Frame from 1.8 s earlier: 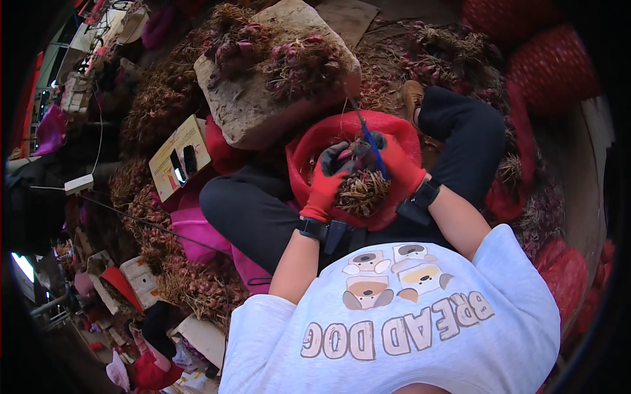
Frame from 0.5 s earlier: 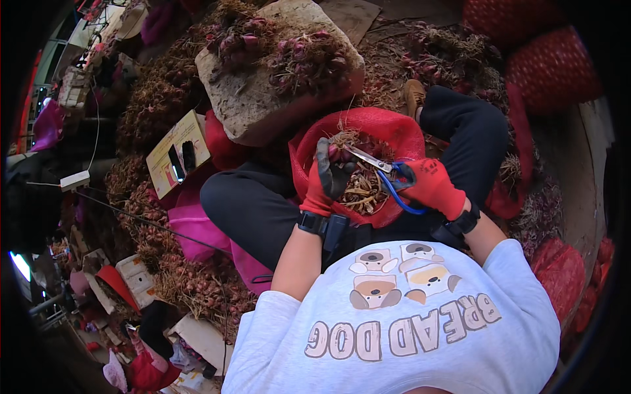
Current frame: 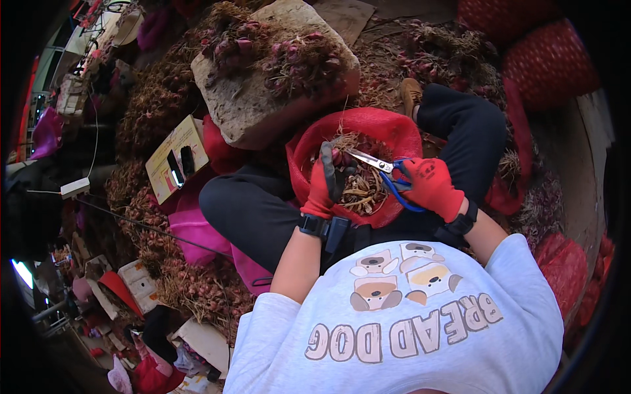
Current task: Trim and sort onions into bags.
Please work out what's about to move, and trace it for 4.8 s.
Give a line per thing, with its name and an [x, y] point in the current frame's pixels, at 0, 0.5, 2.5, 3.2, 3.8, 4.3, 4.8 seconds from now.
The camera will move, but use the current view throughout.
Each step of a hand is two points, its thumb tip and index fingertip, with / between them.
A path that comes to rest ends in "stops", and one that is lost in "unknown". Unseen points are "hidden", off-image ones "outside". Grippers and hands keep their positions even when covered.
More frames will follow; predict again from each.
small bunch of red shallots: [340, 153] [330, 146] [330, 145] [330, 144] [335, 147] [330, 147] [338, 151]
left hand: [323, 146]/[345, 145] [316, 144]/[315, 128] [335, 154]/[322, 133] [334, 156]/[322, 131] [339, 158]/[326, 132] [331, 155]/[327, 133] [328, 154]/[334, 136]
right hand: [396, 185]/[406, 171] [384, 192]/[392, 179] [381, 187]/[387, 188] [384, 188]/[393, 171] [391, 186]/[400, 173] [388, 184]/[397, 167] [388, 182]/[398, 174]

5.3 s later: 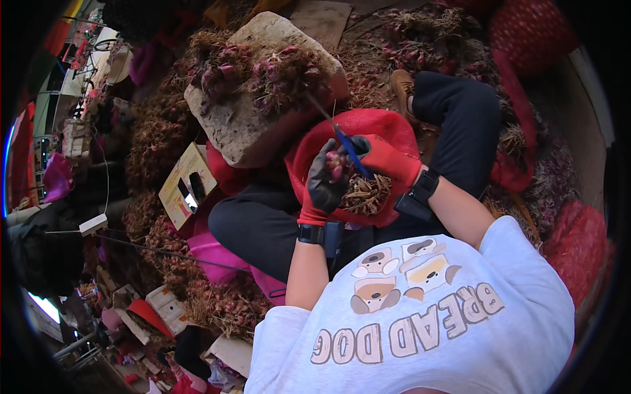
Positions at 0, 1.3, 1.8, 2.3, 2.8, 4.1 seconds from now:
blue-handled scissors: [339, 133] [360, 132] [365, 149] [379, 166] [379, 162] [385, 170]
small bunch of red shallots: [336, 163] [353, 168] [328, 163] stops
left hand: [320, 156]/[333, 143] [346, 163]/[345, 150] [314, 152]/[333, 153] [310, 152]/[332, 149] [313, 153]/[335, 148] [309, 156]/[327, 155]
right hand: [349, 160]/[344, 153] [364, 153]/[355, 151] [370, 164]/[373, 144] [398, 182]/[397, 161] [396, 179]/[399, 161] [396, 186]/[399, 168]

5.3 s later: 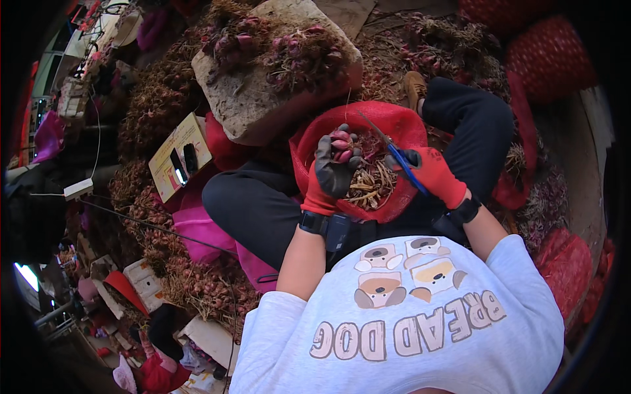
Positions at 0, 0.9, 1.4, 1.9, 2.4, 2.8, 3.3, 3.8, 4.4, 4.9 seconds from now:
blue-handled scissors: [390, 147] [379, 163] [377, 162] [383, 159] [383, 155] [385, 158] [384, 127] [371, 120] [365, 128] [382, 116]
small bunch of red shallots: [341, 146] [326, 145] [327, 146] [331, 148] [332, 143] [333, 142] [348, 147] [353, 156] [354, 155] [349, 140]
left hand: [323, 136]/[341, 129] [312, 141]/[315, 129] [315, 145]/[317, 132] [311, 141]/[325, 132] [311, 137]/[328, 125] [313, 138]/[330, 126] [355, 151]/[351, 132] [355, 166]/[357, 153] [354, 163]/[353, 153] [349, 151]/[353, 144]
right hand: [395, 171]/[396, 165] [394, 188]/[400, 163] [395, 186]/[402, 169] [394, 174]/[399, 155] [393, 172]/[398, 152] [395, 179]/[396, 157] [380, 151]/[377, 142] [370, 144]/[364, 142] [369, 146]/[362, 148] [369, 140]/[363, 133]

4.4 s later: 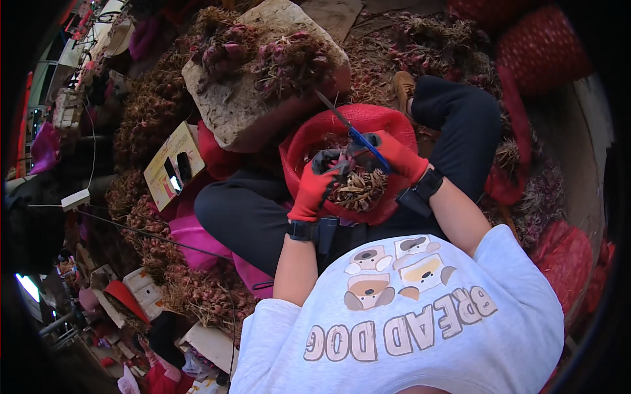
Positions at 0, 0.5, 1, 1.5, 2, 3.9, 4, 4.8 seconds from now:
blue-handled scissors: [353, 131] [370, 118] [353, 131] [347, 150] [357, 126] [364, 115] [364, 114] [349, 126]
small bunch of red shallots: [343, 158] [337, 143] [344, 147] [348, 164] [354, 158] [346, 141] [347, 142] [346, 154]
left hand: [343, 166]/[342, 156] [337, 154]/[342, 147] [336, 157]/[330, 139] [345, 171]/[343, 167] [342, 169]/[347, 172] [336, 167]/[335, 154] [335, 168]/[332, 154] [333, 158]/[330, 148]
right hand: [357, 148]/[350, 151] [357, 143]/[351, 136] [349, 154]/[343, 139] [354, 167]/[350, 155] [355, 147]/[348, 155] [357, 135]/[348, 135] [360, 132]/[349, 134] [354, 150]/[344, 151]

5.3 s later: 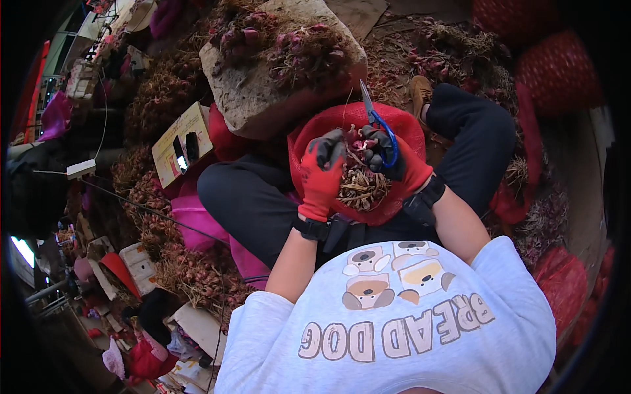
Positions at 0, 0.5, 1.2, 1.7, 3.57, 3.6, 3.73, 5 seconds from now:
blue-handled scissors: [373, 116] [365, 118] [359, 134] [364, 133] [366, 123] [365, 123] [361, 130] [378, 119]
small bunch of red shallots: [360, 146] [353, 153] [346, 145] [349, 132] [352, 148] [350, 149] [351, 149] [361, 143]
left hand: [342, 148]/[338, 135] [335, 152]/[341, 148] [328, 153]/[340, 151] [348, 146]/[353, 138] [341, 151]/[340, 152] [340, 149]/[338, 151] [345, 152]/[344, 151] [359, 156]/[351, 139]
right hand: [374, 131]/[364, 132] [368, 142]/[356, 141] [358, 146]/[364, 129] [357, 150]/[365, 138] [361, 145]/[352, 144] [360, 146]/[352, 143] [363, 148]/[354, 142] [378, 134]/[366, 133]

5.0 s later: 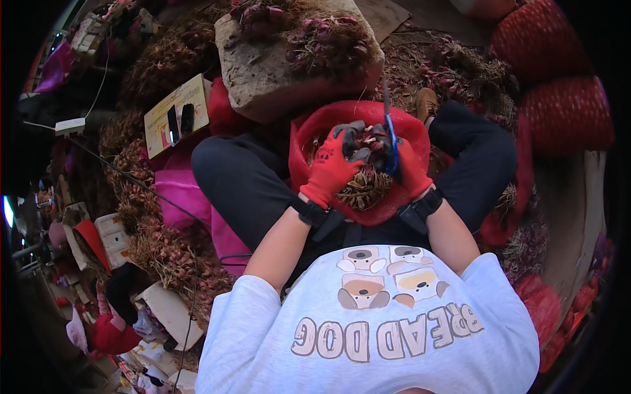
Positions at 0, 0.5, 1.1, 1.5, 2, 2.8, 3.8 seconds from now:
blue-handled scissors: [388, 120] [369, 128] [386, 128] [371, 137] [387, 126] [387, 129] [405, 118]
small bunch of red shallots: [369, 141] [362, 153] [362, 141] [363, 150] [367, 149] [366, 149] [378, 135]
left hand: [365, 153]/[360, 135] [355, 165]/[355, 150] [335, 134]/[341, 129] [352, 160]/[351, 157] [354, 166]/[360, 160] [358, 161]/[364, 154] [365, 151]/[372, 155]
right hand: [387, 135]/[373, 133] [367, 150]/[363, 147] [374, 149]/[365, 132] [368, 161]/[363, 146] [376, 154]/[369, 140] [372, 147]/[369, 137] [388, 137]/[381, 138]

